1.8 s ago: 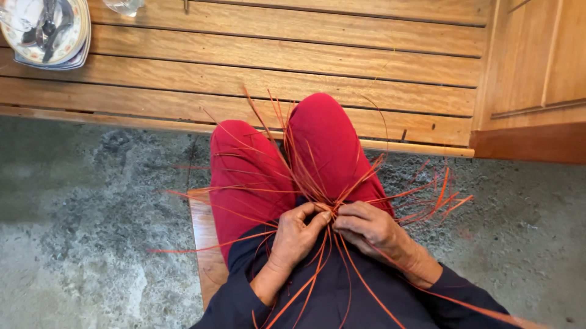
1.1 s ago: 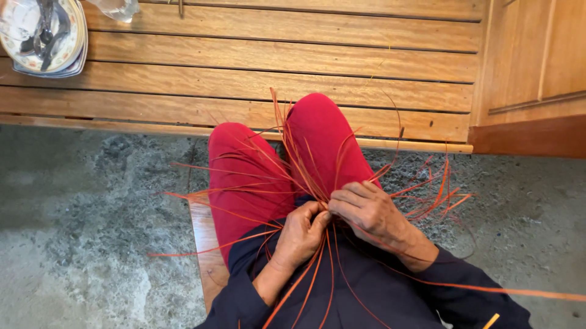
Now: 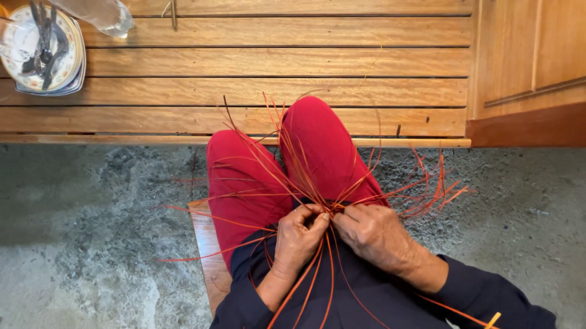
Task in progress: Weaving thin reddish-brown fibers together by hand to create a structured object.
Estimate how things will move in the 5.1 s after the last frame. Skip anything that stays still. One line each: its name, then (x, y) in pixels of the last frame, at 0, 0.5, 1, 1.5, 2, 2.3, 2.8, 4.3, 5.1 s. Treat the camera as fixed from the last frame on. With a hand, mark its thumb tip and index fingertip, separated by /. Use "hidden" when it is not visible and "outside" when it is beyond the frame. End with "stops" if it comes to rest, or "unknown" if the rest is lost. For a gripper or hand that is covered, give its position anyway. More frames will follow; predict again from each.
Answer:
bunch of reddish-brown weaving fibers: (331, 210) (326, 205) (306, 191) (298, 183) (295, 199) (289, 198) (298, 187) (311, 193) (313, 189)
left hand: (325, 215)/(324, 213) (329, 207)/(326, 205) (296, 186)/(292, 188) (282, 182)/(280, 184) (290, 213)/(297, 184) (236, 171)/(257, 178) (255, 155)/(275, 164) (302, 199)/(296, 186) (299, 187)/(303, 184)
right hand: (336, 222)/(340, 224) (315, 230)/(321, 195) (308, 219)/(310, 156) (313, 199)/(320, 191) (321, 202)/(306, 186) (326, 200)/(302, 183) (456, 268)/(439, 211) (317, 208)/(322, 203) (319, 207)/(321, 201)

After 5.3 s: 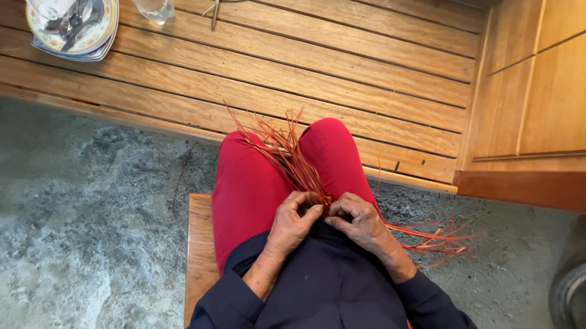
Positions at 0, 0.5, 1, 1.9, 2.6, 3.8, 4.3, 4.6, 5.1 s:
right hand: (326, 220)/(330, 215) (330, 212)/(329, 207) (328, 206)/(323, 196) (331, 203)/(323, 199) (326, 205)/(321, 200) (333, 217)/(327, 195) (335, 216)/(333, 191) (335, 209)/(329, 196) (372, 187)/(367, 178)

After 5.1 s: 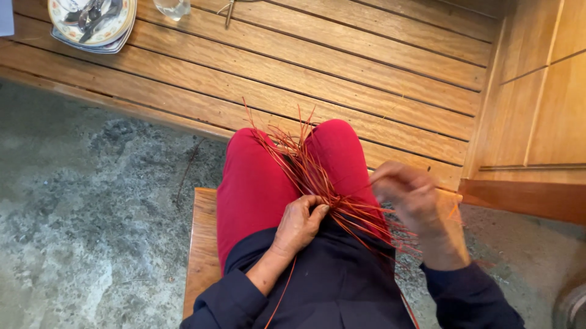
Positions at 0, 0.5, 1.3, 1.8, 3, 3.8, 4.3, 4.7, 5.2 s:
left hand: (327, 206)/(327, 204) (326, 207)/(325, 204) (252, 179)/(255, 178) (326, 208)/(325, 202) (330, 211)/(330, 204) stops
right hand: (376, 189)/(371, 179) (325, 210)/(330, 204) (338, 211)/(336, 208) (337, 216)/(337, 213) (331, 206)/(339, 209) (345, 229)/(338, 226) (340, 215)/(332, 214) (333, 205)/(337, 205) (336, 226)/(340, 227)

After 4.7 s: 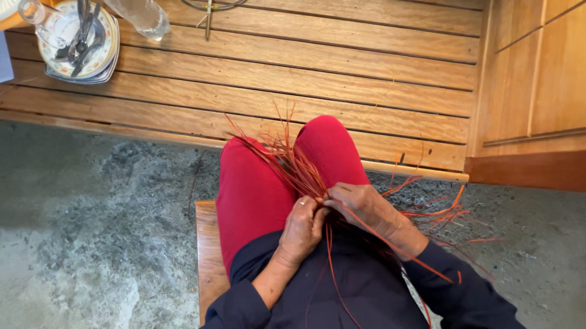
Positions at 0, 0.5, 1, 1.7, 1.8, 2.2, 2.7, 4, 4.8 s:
right hand: (326, 203)/(331, 203) (330, 224)/(336, 224) (354, 264)/(348, 263) (335, 204)/(326, 199) (335, 206)/(327, 202) (327, 210)/(327, 207) (315, 237)/(306, 240) (329, 206)/(322, 203) (345, 218)/(339, 214)

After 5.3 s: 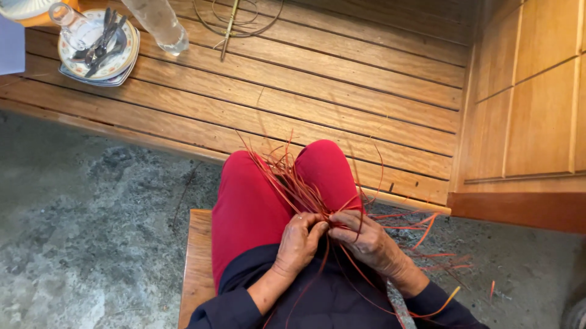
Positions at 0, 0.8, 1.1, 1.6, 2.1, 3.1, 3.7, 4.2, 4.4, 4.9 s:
left hand: (325, 224)/(325, 221) (320, 229)/(320, 225) (318, 226)/(324, 228) (325, 228)/(321, 224) (324, 227)/(324, 227) (331, 228)/(329, 225) (326, 225)/(320, 219) (322, 224)/(320, 223) (320, 224)/(318, 233) (323, 238)/(323, 231)
right hand: (338, 236)/(332, 231) (324, 230)/(327, 226) (331, 243)/(329, 239) (330, 219)/(327, 216) (336, 228)/(339, 228) (336, 226)/(330, 222) (328, 229)/(326, 222) (318, 237)/(319, 233) (315, 247)/(313, 244) (336, 226)/(336, 222)

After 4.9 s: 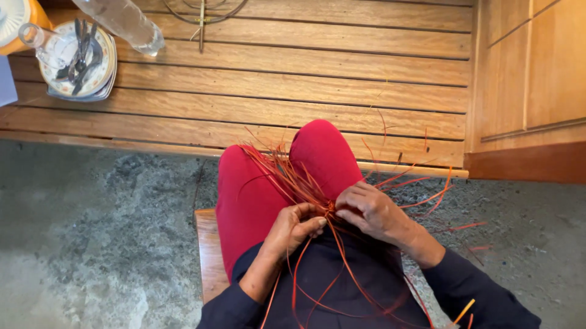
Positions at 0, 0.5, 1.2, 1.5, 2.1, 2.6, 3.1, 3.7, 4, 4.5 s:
left hand: (327, 223)/(327, 215) (324, 211)/(326, 207) (327, 209)/(326, 205) (324, 208)/(323, 205) (327, 208)/(327, 203) (259, 196)/(259, 194) (328, 210)/(325, 204) (327, 210)/(326, 205) (329, 212)/(329, 209) (328, 211)/(330, 209)
right hand: (335, 212)/(335, 207) (333, 212)/(326, 202) (341, 203)/(331, 173) (323, 203)/(325, 185) (324, 205)/(333, 208) (327, 199)/(324, 198) (335, 210)/(328, 209) (341, 226)/(336, 223) (341, 229)/(334, 225) (339, 215)/(329, 208)

